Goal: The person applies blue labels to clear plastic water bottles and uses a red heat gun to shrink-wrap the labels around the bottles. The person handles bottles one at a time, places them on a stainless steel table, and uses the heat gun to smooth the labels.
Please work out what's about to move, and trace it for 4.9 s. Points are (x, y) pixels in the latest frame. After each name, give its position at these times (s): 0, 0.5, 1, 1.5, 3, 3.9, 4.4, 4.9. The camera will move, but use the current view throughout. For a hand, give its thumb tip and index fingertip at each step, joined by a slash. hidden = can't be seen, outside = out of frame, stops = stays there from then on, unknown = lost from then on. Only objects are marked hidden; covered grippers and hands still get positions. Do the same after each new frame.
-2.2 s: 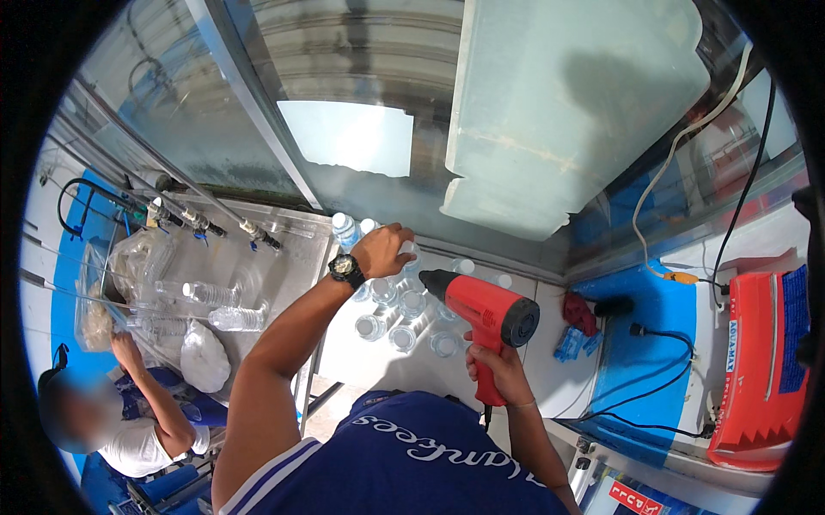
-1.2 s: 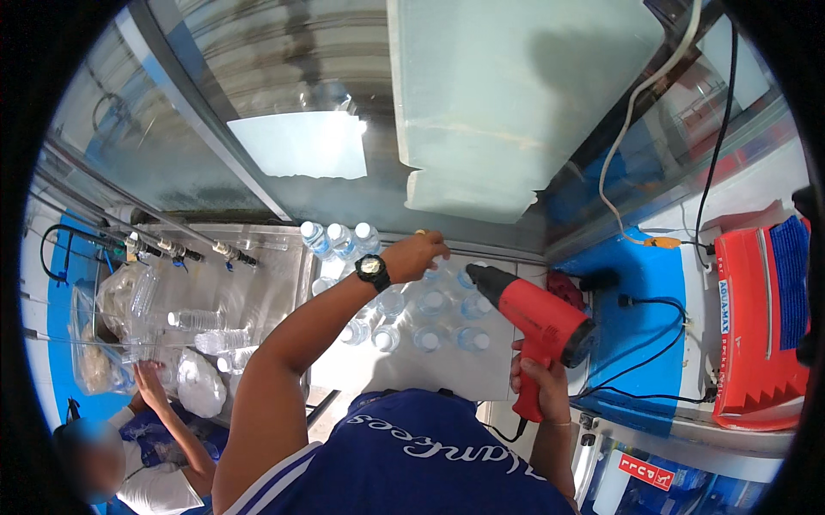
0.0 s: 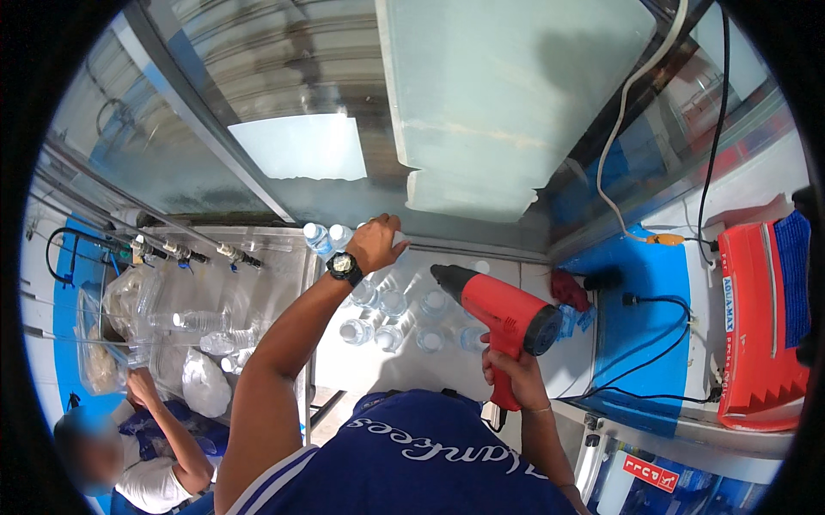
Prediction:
red heat gun: (500, 309) (581, 325) (551, 315) (516, 312) (444, 305) (398, 306) (439, 307) (458, 310)
clear water bottle with white cap: (480, 269) (480, 269) (463, 262) (439, 251) (420, 246) stops
clear water bottle with white cap: (331, 291) (331, 291) (331, 291) (331, 291) (325, 292) (313, 277) (317, 265) (312, 264)
left hand: (405, 244)/(395, 230) (473, 277)/(482, 259) (454, 263)/(467, 252) (446, 252)/(437, 236) (318, 299)/(324, 284) (316, 269)/(299, 263) (319, 254)/(302, 248) (353, 297)/(361, 283)
right hand: (491, 355)/(486, 337) (563, 365)/(558, 350) (539, 351)/(532, 341) (509, 355)/(500, 341) (443, 356)/(434, 341) (403, 352)/(396, 339) (435, 356)/(427, 337) (454, 360)/(446, 342)

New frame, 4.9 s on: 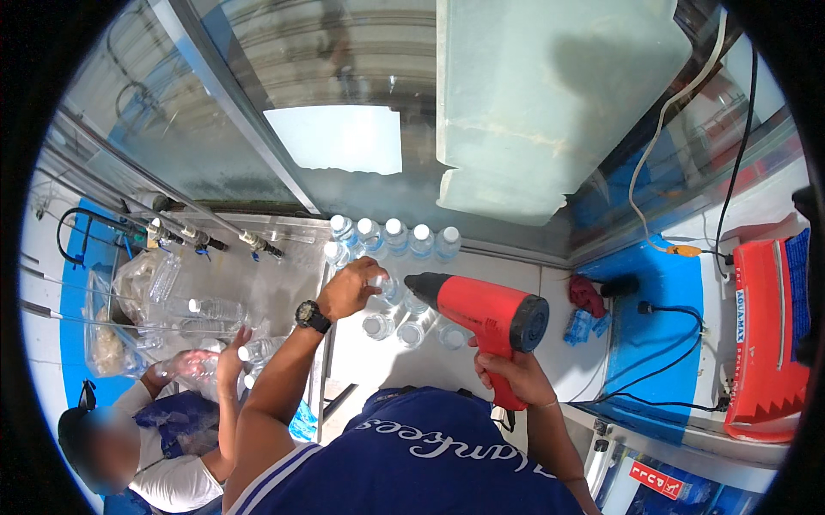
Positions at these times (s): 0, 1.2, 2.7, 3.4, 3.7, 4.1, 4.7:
red heat gun: (485, 309) (468, 309) (481, 323) (573, 326) (544, 332) (517, 321) (517, 324)
clear water bottle with white cap: (385, 287) (366, 261) hidden (364, 259) stops
clear water bottle with white cap: (416, 303) hidden (397, 278) (394, 259) stops
clear water bottle with white cap: (461, 301) (461, 301) (461, 301) (461, 301) (448, 297) (426, 277) (423, 270)
left hand: (377, 291)/(386, 278) (372, 256)/(356, 246) (404, 275)/(387, 263) (458, 311)/(462, 292) (439, 298)/(452, 288) (428, 279)/(425, 264) (428, 264)/(408, 251)
right hand: (479, 358)/(471, 341) (465, 356)/(458, 340) (479, 368)/(472, 355) (564, 370)/(553, 354) (540, 370)/(531, 358) (514, 361)/(504, 351) (514, 367)/(504, 352)

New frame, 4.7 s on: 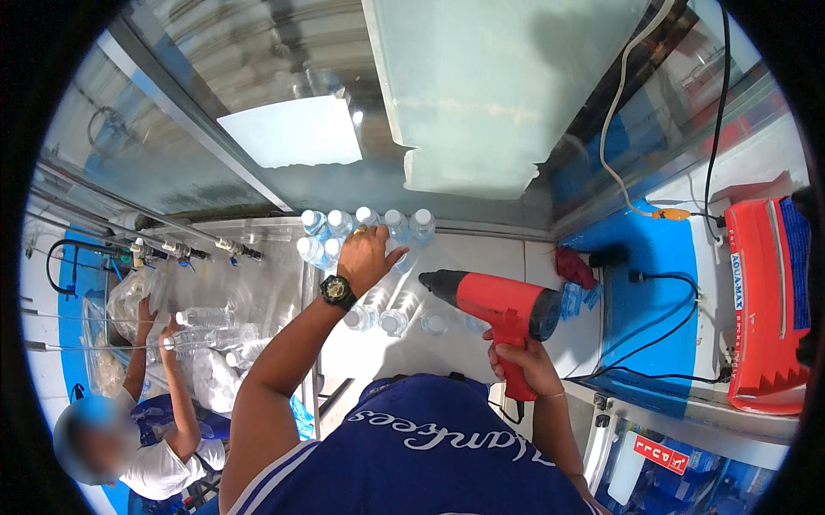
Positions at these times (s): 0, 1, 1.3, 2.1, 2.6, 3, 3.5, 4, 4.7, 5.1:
red heat gun: (499, 304) (496, 307) (517, 317) (522, 317) (496, 325) (457, 323) (437, 324) (429, 322) (550, 318) (496, 345)
clear water bottle with white cap: (360, 317) (384, 284) (412, 281) (425, 245) stops
clear water bottle with white cap: (394, 319) (394, 319) (394, 319) (394, 319) (384, 320) (352, 305) (345, 300) (320, 285) (310, 277) (310, 277)
clear water bottle with white cap: (434, 322) (434, 322) (434, 322) (434, 322) hidden hidden hidden hidden (438, 323) (389, 305)
left hand: (404, 250)/(382, 239) (381, 289)/(384, 276) (423, 277)/(411, 268) (441, 250)/(422, 235) (380, 333)/(379, 312) (357, 314)/(345, 295) (347, 309)/(345, 293) (321, 283)/(307, 276) (434, 342)/(442, 317) (381, 314)/(387, 297)
right hand: (498, 348)/(489, 334) (497, 352)/(487, 334) (519, 361)/(507, 347) (523, 362)/(513, 347) (503, 373)/(491, 359) (463, 366)/(453, 357) (446, 365)/(437, 358) (437, 366)/(427, 355) (545, 368)/(533, 346) (501, 386)/(490, 373)

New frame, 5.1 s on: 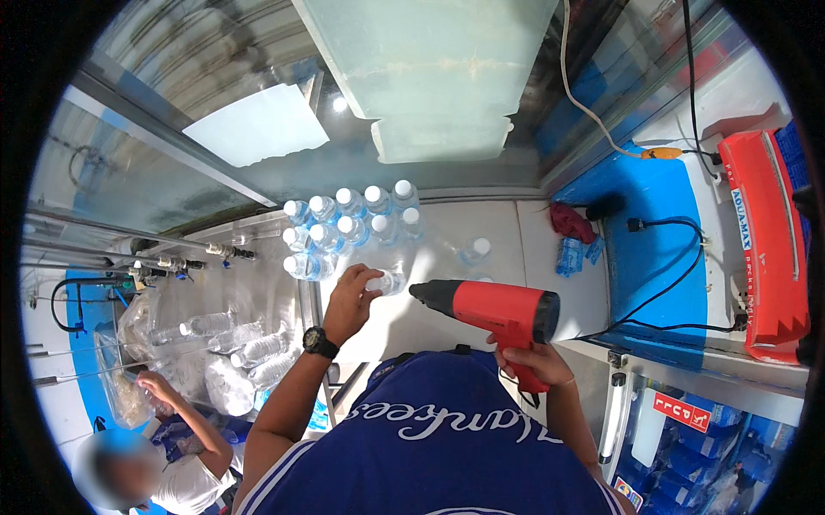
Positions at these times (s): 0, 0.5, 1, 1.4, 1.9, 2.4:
red heat gun: (495, 310) (445, 301) (449, 308) (512, 328) (562, 350) (514, 319)
clear water bottle with white cap: (383, 283) (349, 284) (336, 273) (324, 263) stops
clear water bottle with white cap: (482, 279) (482, 279) (482, 279) (482, 279) (476, 286) (420, 284)
left hand: (376, 294)/(380, 276) (359, 281)/(337, 276) (337, 282)/(332, 265) (387, 268)/(379, 245) (469, 296)/(486, 285) (417, 287)/(419, 270)
right hand: (505, 352)/(492, 340) (457, 340)/(446, 330) (462, 347)/(451, 337) (518, 375)/(508, 358) (560, 394)/(554, 374) (519, 359)/(509, 347)

